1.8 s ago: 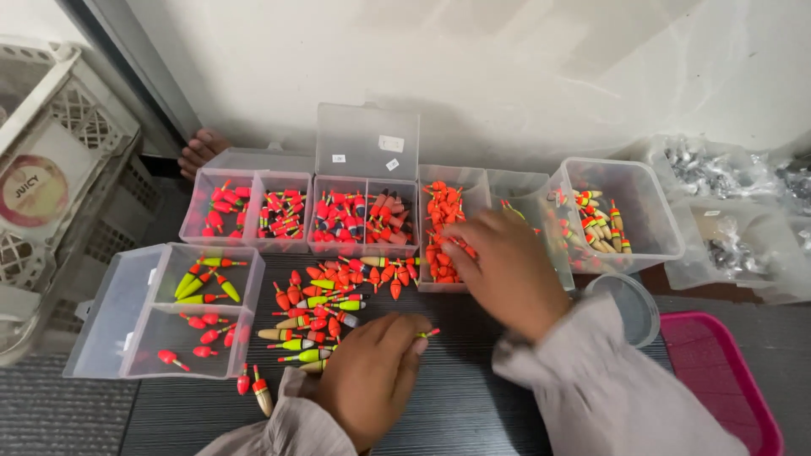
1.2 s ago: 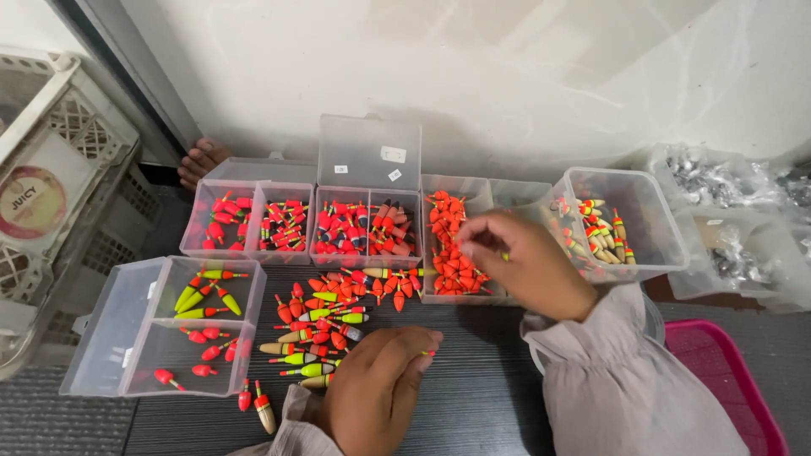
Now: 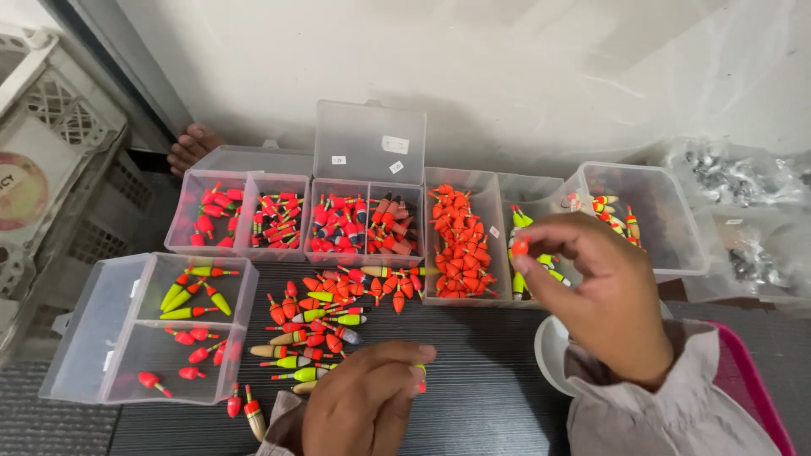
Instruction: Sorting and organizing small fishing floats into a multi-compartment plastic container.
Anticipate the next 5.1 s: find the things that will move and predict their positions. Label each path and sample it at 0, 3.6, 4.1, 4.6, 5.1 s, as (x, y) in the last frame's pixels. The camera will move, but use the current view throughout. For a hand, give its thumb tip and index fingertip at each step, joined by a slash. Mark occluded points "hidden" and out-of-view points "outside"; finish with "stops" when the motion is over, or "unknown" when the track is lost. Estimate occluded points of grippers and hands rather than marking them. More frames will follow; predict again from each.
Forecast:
red and black float: hidden (370, 375) (370, 375) (456, 375) (462, 390)

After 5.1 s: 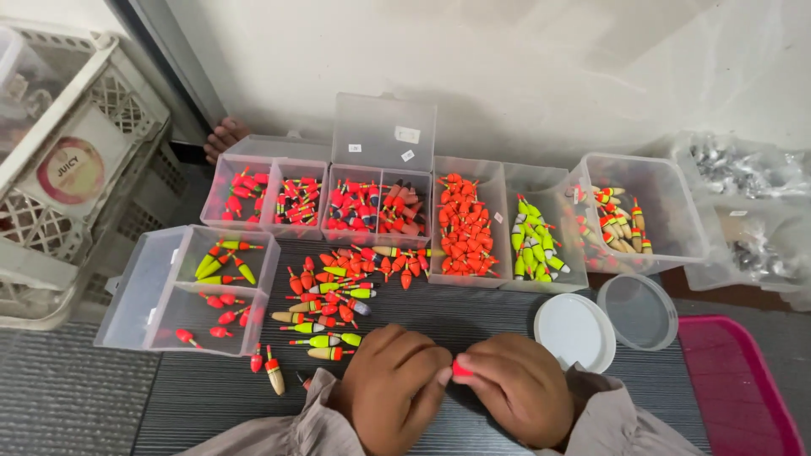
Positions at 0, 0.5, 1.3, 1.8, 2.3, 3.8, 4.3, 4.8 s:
red and black float: (461, 369) (446, 346) (446, 342) (442, 326) hidden hidden hidden hidden
left hand: (447, 370)/(450, 365) (430, 346)/(434, 357) (429, 341)/(433, 357) (428, 325)/(430, 340) (291, 245)/(297, 260) (436, 309)/(434, 321) (432, 319)/(434, 322) (432, 318)/(432, 325)
right hand: (464, 376)/(459, 360) (453, 357)/(452, 340) (444, 359)/(448, 340) (448, 337)/(443, 318) (438, 327)/(433, 301) (454, 319)/(453, 302) (458, 328)/(460, 310) (460, 327)/(462, 319)

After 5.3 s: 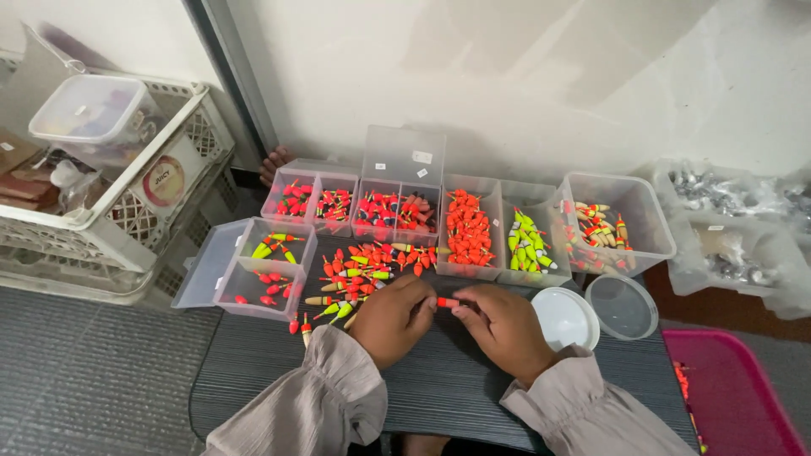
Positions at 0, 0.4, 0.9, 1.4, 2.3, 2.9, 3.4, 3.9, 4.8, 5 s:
orange and black banded float: (449, 303) (448, 302) (454, 293) hidden hidden hidden (368, 280) (406, 293) (411, 201) (411, 201)
left hand: (430, 302)/(433, 307) (430, 299)/(430, 304) (430, 292)/(433, 291) (370, 255)/(370, 252) (418, 295)/(408, 293) unknown
right hand: (454, 313)/(458, 295) (456, 312)/(461, 295) (460, 300)/(460, 289) (420, 257)/(422, 252) (427, 298)/(428, 295) (401, 263)/(400, 257) (410, 294)/(408, 286) (416, 301)/(415, 295) (419, 289)/(422, 282) (405, 309)/(402, 287)

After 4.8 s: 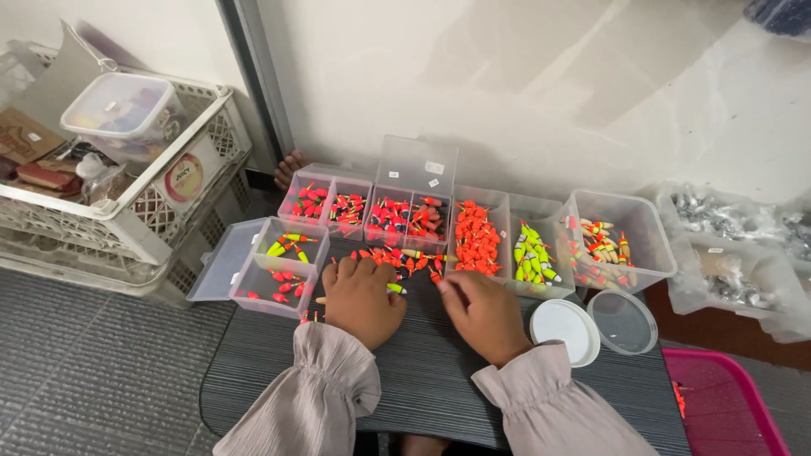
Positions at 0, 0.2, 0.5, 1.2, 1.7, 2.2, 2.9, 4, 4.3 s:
neon yellow float: (395, 289) (406, 295) (421, 294) (431, 286) (430, 280) (436, 284) (447, 281) (442, 281) (429, 287)
left hand: (392, 299)/(388, 288) (400, 302)/(399, 293) (411, 300)/(408, 292) (416, 290)/(419, 288) (415, 284)/(417, 280) (414, 287)/(419, 288) (429, 282)/(427, 284) (428, 285)/(426, 286) (415, 288)/(418, 289)
right hand: (441, 286)/(443, 279) (426, 305)/(423, 283) (428, 301)/(427, 289) (431, 293)/(435, 286) (432, 286)/(437, 274) unknown

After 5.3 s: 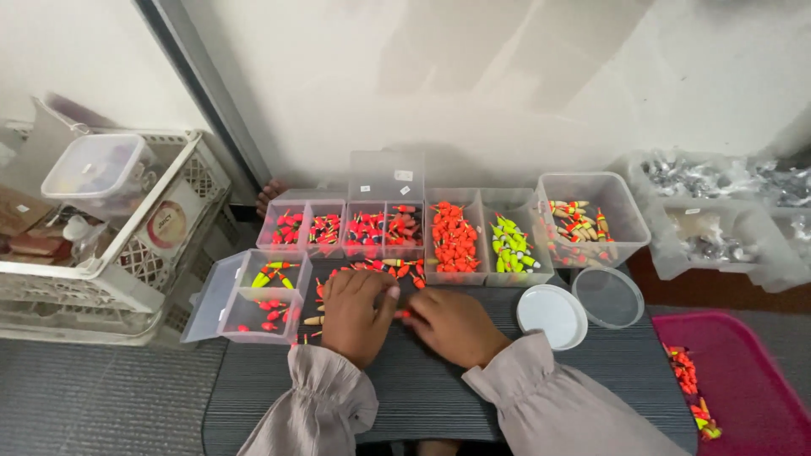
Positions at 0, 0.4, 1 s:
small orange float: (402, 314) (411, 296) (411, 291)
right hand: (406, 322)/(413, 313) (417, 296)/(413, 287) (421, 294)/(422, 301)

